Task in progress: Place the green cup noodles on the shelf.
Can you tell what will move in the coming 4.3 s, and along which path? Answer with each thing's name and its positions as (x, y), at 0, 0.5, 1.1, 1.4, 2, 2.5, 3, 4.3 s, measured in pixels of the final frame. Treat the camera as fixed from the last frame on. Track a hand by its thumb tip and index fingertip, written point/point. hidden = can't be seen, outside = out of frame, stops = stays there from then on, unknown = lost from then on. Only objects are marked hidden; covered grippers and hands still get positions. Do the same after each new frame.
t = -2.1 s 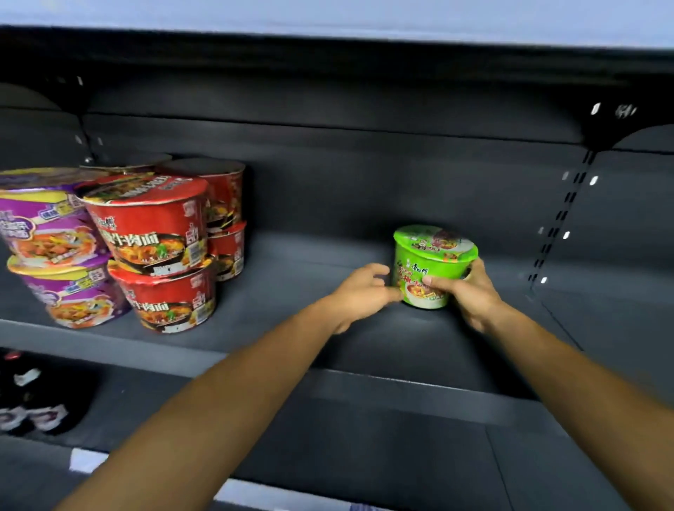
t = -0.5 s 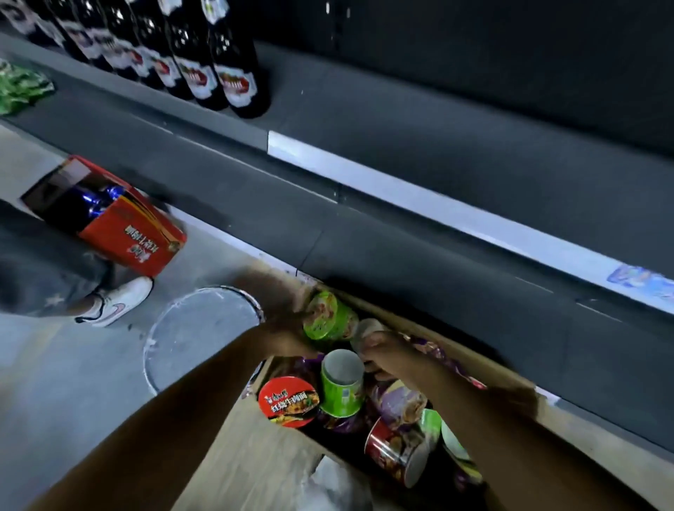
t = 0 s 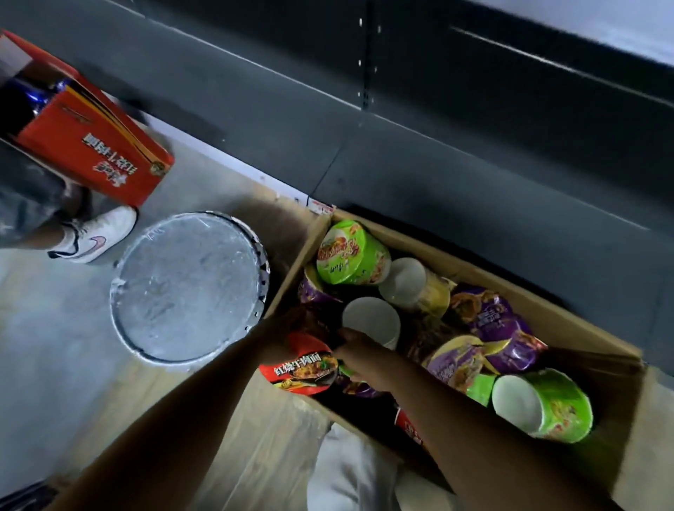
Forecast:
red noodle bowl: (300, 363) (344, 287) hidden hidden hidden hidden hidden hidden
right hand: (325, 343)/(323, 340) (394, 255)/(388, 259) unknown

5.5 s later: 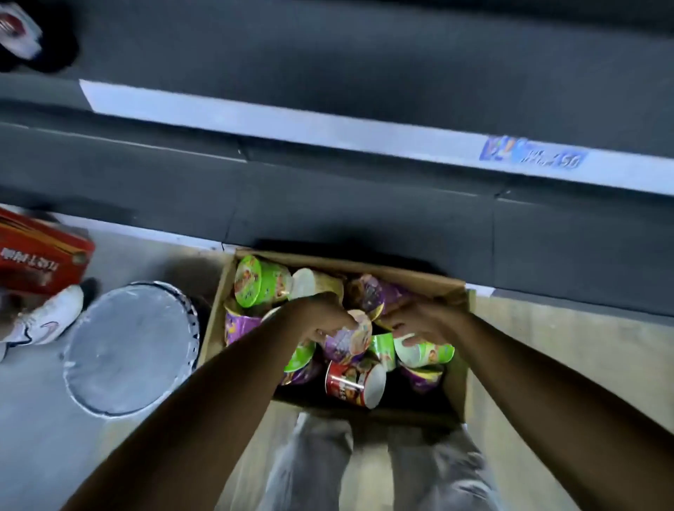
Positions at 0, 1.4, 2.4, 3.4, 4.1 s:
red noodle bowl: (355, 382) (381, 338) hidden hidden hidden
left hand: (356, 327)/(347, 323) (397, 308)/(362, 311) unknown
right hand: (384, 317)/(378, 321) (412, 315)/(419, 339) unknown

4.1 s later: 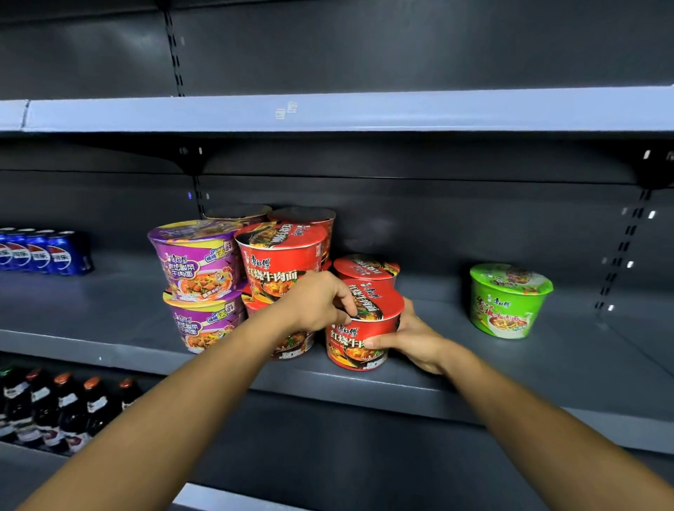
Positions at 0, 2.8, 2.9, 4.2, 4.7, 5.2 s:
right hand: (361, 351)/(378, 299) outside outside outside outside outside

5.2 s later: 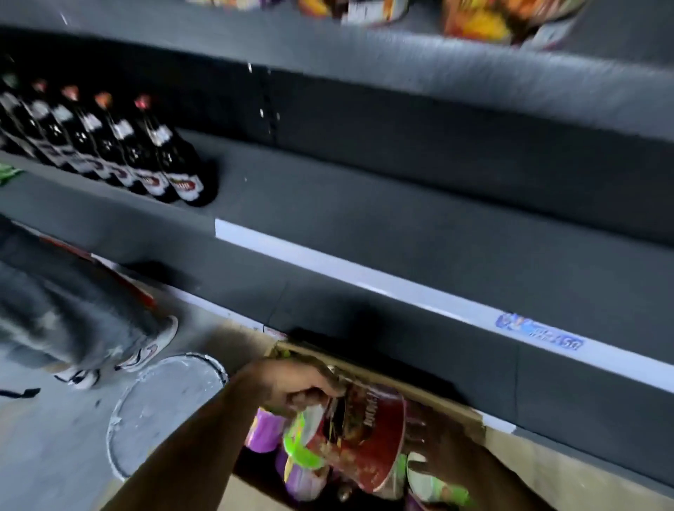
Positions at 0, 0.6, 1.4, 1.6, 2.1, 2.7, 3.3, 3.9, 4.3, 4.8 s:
red noodle bowl: (358, 432) (539, 142) hidden hidden outside outside outside outside outside outside
left hand: (345, 402)/(324, 403) (452, 72)/(423, 128) unknown
right hand: (398, 408)/(388, 421) outside/(650, 159) unknown

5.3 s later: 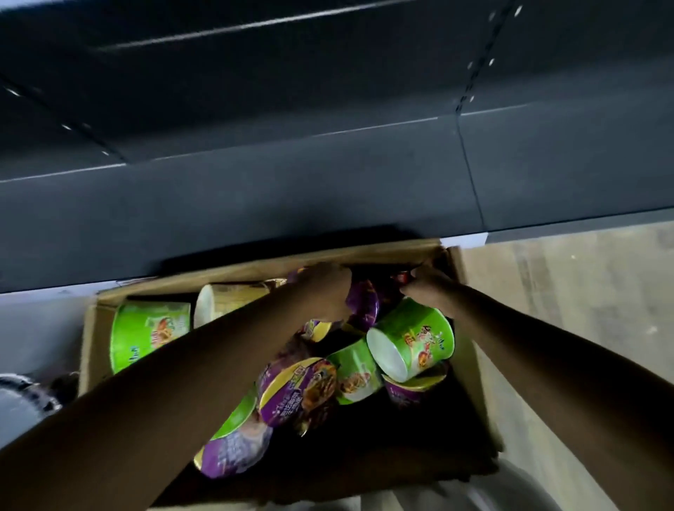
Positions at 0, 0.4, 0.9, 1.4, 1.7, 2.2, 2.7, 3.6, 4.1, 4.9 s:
green cup noodles: (411, 339) (412, 344) (417, 367) hidden hidden hidden hidden hidden hidden hidden
left hand: (350, 312)/(342, 284) (367, 333)/(363, 318) (425, 311)/(381, 307) unknown
right hand: (403, 285)/(404, 284) (384, 309)/(399, 294) (454, 311)/(445, 318) unknown

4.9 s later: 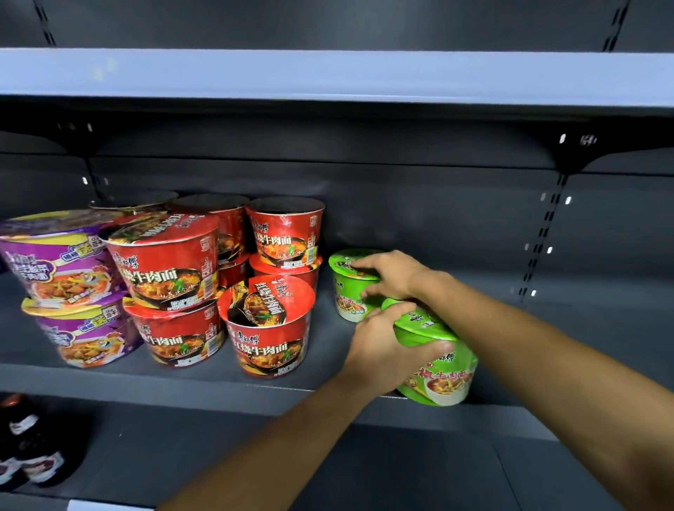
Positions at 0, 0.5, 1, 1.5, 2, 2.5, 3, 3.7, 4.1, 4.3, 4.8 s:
green cup noodles: (356, 282) (364, 275) (363, 272) (365, 281) (358, 279) (358, 273) (358, 266) stops
green cup noodles: (434, 356) (399, 345) (370, 342) (413, 375) (396, 374) (379, 352) (362, 336) (362, 332) (356, 345) (353, 341) (357, 339)
left hand: (449, 346)/(417, 301) (408, 345)/(382, 301) (383, 343)/(360, 300) (420, 379)/(403, 320) (394, 391)/(384, 330) (384, 366)/(373, 312) (338, 323)/(340, 291) (325, 332)/(332, 295) (308, 352)/(327, 314) (314, 375)/(342, 334) (309, 356)/(334, 315)
right hand: (362, 293)/(351, 262) (392, 279)/(362, 268) (397, 279)/(365, 262) (373, 278)/(374, 269) (388, 291)/(371, 270) (389, 278)/(381, 257) (374, 293)/(386, 307) (387, 276)/(393, 297) (409, 323)/(412, 308) (377, 338)/(382, 314) (374, 320)/(391, 304)

